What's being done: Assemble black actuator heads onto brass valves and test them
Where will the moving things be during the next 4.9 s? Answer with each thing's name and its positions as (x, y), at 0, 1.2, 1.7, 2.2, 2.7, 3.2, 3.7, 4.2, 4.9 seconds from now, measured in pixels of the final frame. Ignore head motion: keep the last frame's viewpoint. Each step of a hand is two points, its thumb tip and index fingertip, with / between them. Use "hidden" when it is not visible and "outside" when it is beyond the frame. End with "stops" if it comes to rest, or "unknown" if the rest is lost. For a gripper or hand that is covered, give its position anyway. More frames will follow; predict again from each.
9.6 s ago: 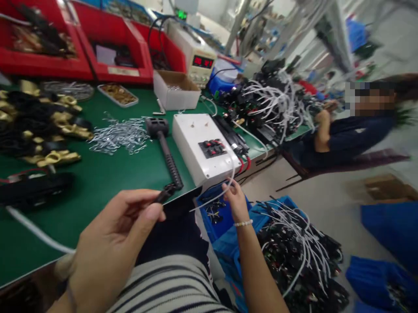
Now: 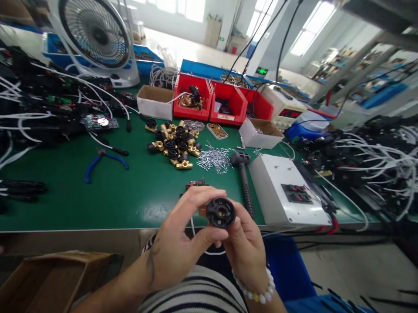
black actuator head with white cable: (195, 187) (195, 187) (195, 187) (207, 189) (194, 170) (200, 179) (207, 193) (216, 192) (203, 177)
brass valve with black collar: (219, 213) (227, 184) (228, 186) (229, 187) (213, 210) (221, 227) (226, 258) (219, 250) (219, 231)
left hand: (224, 228)/(225, 195) (179, 132)/(174, 118) (172, 134)/(157, 122) (214, 201)/(208, 181) (177, 155)/(194, 149) (182, 168)/(199, 153) (186, 179)/(211, 158) (207, 186)/(217, 160) (185, 163)/(199, 151)
right hand: (233, 214)/(216, 204) (231, 184)/(228, 183) unknown

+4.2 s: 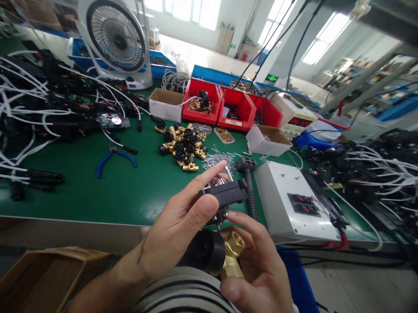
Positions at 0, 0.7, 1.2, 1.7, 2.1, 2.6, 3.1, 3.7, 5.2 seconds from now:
black actuator head with white cable: (222, 196) (209, 179) (199, 169) (197, 173) (215, 189) (238, 180) (244, 201) (209, 189) (207, 188)
brass valve with black collar: (222, 253) (222, 234) (221, 232) (220, 230) (220, 228) (240, 212) (253, 239) (214, 205) (213, 200)
left hand: (215, 188)/(225, 164) (194, 165)/(207, 154) (180, 154)/(199, 147) (177, 167)/(191, 145) (209, 191)/(216, 151) (243, 232)/(226, 166) (246, 245)/(237, 188) (213, 205)/(209, 181) (210, 199)/(206, 179)
right hand: (218, 288)/(221, 215) (242, 249)/(214, 214) unknown

